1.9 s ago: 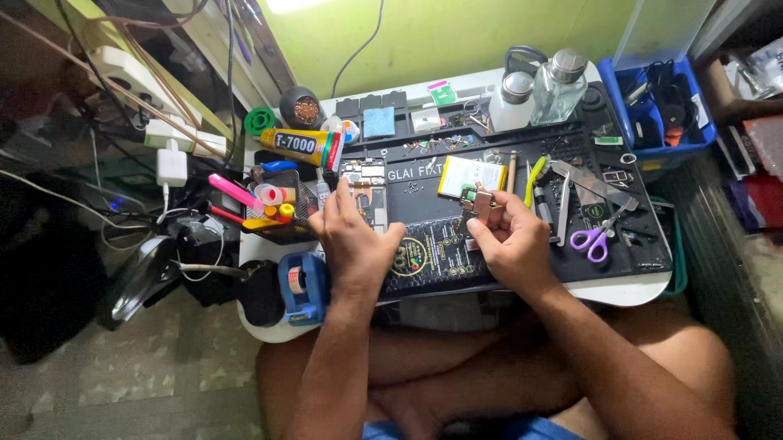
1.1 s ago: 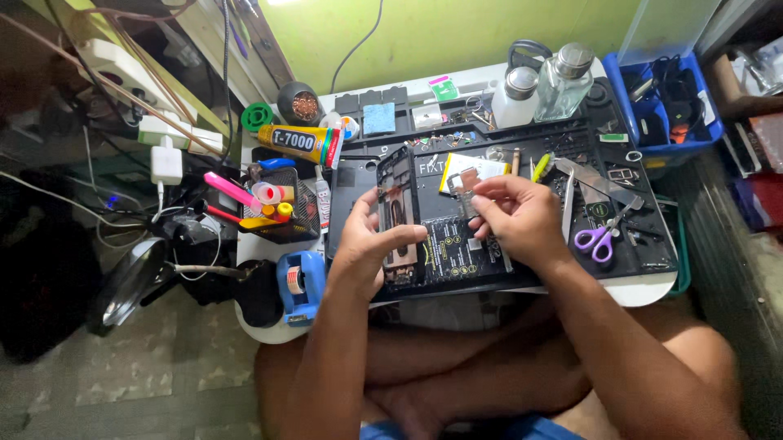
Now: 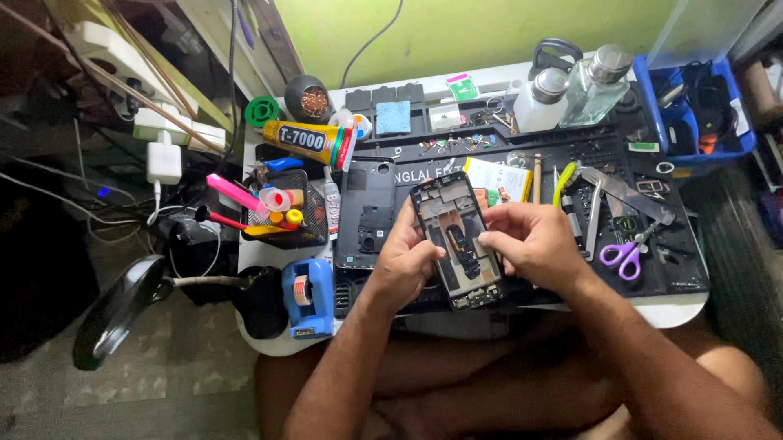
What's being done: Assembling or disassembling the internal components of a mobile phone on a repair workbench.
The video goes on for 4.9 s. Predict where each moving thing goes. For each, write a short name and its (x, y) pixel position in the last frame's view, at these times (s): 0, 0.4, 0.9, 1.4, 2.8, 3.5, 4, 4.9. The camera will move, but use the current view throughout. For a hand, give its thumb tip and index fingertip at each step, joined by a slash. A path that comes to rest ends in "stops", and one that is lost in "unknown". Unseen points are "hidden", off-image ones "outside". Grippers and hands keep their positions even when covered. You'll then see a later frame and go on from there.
open phone chassis: (458, 241) (451, 239) (446, 237) (455, 243) (444, 250) (448, 247) stops
black flex cable: (461, 248) (455, 240) (463, 230) (547, 177) stops
left hand: (445, 250)/(431, 188) (440, 249)/(423, 190) (436, 244)/(416, 184) (433, 246)/(427, 181) (442, 229)/(412, 177) (444, 237)/(407, 177) stops
right hand: (481, 239)/(475, 223) (454, 250)/(460, 222) (458, 243)/(463, 226) (484, 220)/(487, 205) (481, 231)/(475, 215) stops

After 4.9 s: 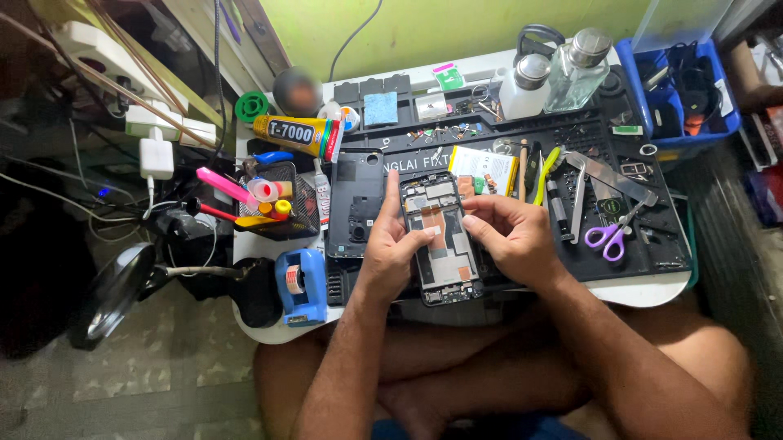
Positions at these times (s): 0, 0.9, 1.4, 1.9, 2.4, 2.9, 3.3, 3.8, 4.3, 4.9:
open phone chassis: (442, 238) (441, 235) (441, 236) (441, 238) (432, 227) (440, 185) (438, 186) (435, 186) (430, 193) (427, 196)
left hand: (431, 227)/(394, 167) (431, 237)/(394, 159) (433, 237)/(394, 159) (437, 238)/(397, 164) (425, 218)/(371, 165) (450, 248)/(419, 176) (447, 249)/(417, 179) (451, 248)/(417, 178) (435, 240)/(412, 182) (429, 227)/(406, 183)
right hand: (469, 218)/(464, 205) (470, 215)/(465, 204) (470, 216)/(464, 204) (470, 217)/(465, 206) (470, 217)/(463, 204) (477, 207)/(481, 176) (457, 240)/(466, 175) (455, 241)/(465, 173) (459, 246)/(458, 184) (457, 262)/(457, 185)

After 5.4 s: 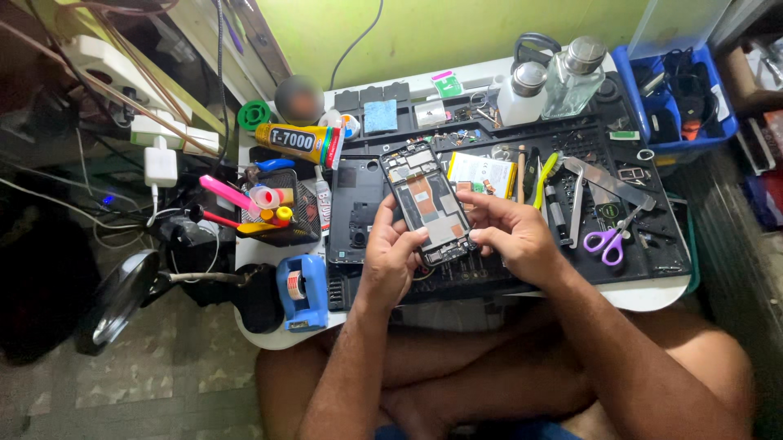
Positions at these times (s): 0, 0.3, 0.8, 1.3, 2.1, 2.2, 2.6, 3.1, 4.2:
open phone chassis: (428, 202) (427, 202) (426, 202) (431, 206) (442, 222) (444, 226) (446, 228) (447, 220) (423, 223)
left hand: (424, 231)/(407, 190) (424, 231)/(407, 190) (423, 230)/(408, 188) (428, 237)/(414, 191) (421, 226)/(423, 201) (424, 231)/(429, 210) (421, 232)/(428, 211) (426, 225)/(431, 192) (410, 224)/(411, 193)
right hand: (469, 235)/(454, 194) (466, 238)/(457, 196) (466, 239)/(458, 197) (461, 235)/(462, 198) (467, 231)/(468, 192) (469, 226)/(470, 192) (471, 221)/(470, 193) (475, 219)/(472, 203) (509, 180)/(507, 171)

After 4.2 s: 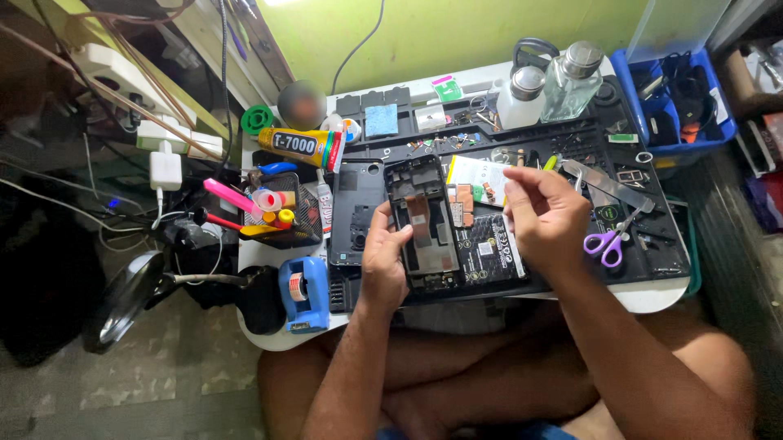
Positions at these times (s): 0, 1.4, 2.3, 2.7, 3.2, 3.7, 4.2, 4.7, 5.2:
open phone chassis: (423, 225) (436, 242) (440, 247) (445, 251) (442, 248) (441, 249) (442, 249) (444, 247) (451, 258)
phone motherboard with copper shielding: (466, 202) (487, 185) (533, 175) (525, 199) (526, 203) (518, 201) (532, 200) (506, 195) (486, 196)
left hand: (410, 226)/(412, 196) (436, 255)/(417, 192) (443, 241)/(435, 211) (450, 247)/(444, 216) (445, 241)/(439, 211) (445, 242)/(437, 212) (448, 241)/(440, 212) (441, 225)/(439, 214) (458, 217)/(457, 224)
right hand: (508, 183)/(505, 173) (503, 184)/(506, 171) (525, 164)/(504, 155) (482, 196)/(475, 184) (481, 204)/(484, 200) (491, 211)/(492, 195) (537, 187)/(487, 179) (501, 195)/(497, 161) (490, 199)/(483, 175)

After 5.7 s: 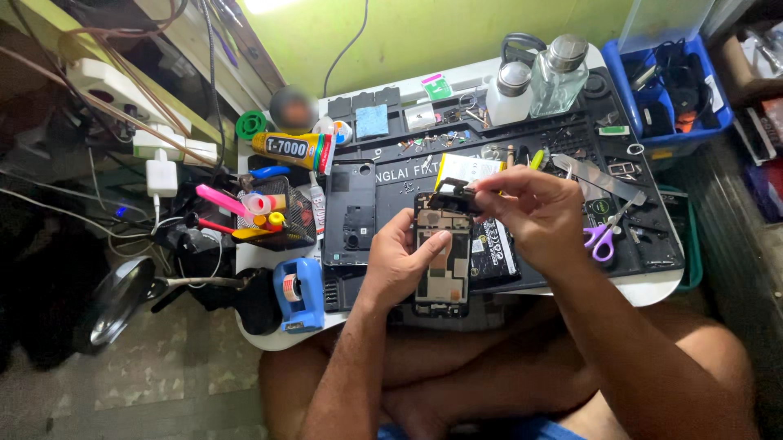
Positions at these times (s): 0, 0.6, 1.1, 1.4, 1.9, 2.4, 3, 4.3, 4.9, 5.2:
phone motherboard with copper shielding: (455, 196) (444, 213) (444, 214) (443, 214) (440, 214) (440, 214) (441, 216) (445, 221) (440, 218) (441, 216)
left hand: (452, 230)/(444, 225) (452, 234)/(442, 225) (451, 234)/(441, 225) (450, 233)/(440, 224) (450, 233)/(440, 224) (446, 232)/(439, 224) (446, 235)/(442, 220) (434, 232)/(443, 221) (431, 226)/(438, 210) (427, 228)/(432, 208)
right hand: (478, 198)/(478, 188) (464, 206)/(462, 194) (463, 203)/(472, 179) (462, 205)/(472, 184) (454, 205)/(470, 185) (454, 206)/(472, 176) (453, 212)/(453, 194) (455, 212)/(450, 201) (452, 223)/(448, 195) (453, 227)/(449, 194)

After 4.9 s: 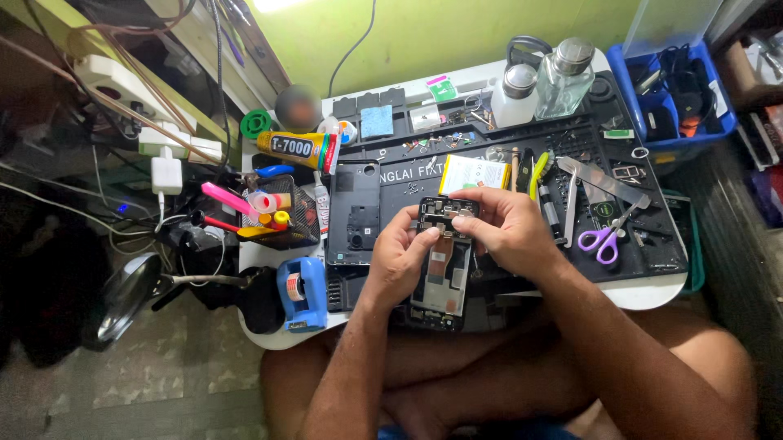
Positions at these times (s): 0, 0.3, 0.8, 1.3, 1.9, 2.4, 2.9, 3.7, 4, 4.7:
right hand: (458, 224)/(454, 196) (459, 228)/(455, 195) (459, 224)/(457, 194) (449, 230)/(453, 193) (446, 229)/(454, 194) (449, 236)/(443, 191) stops

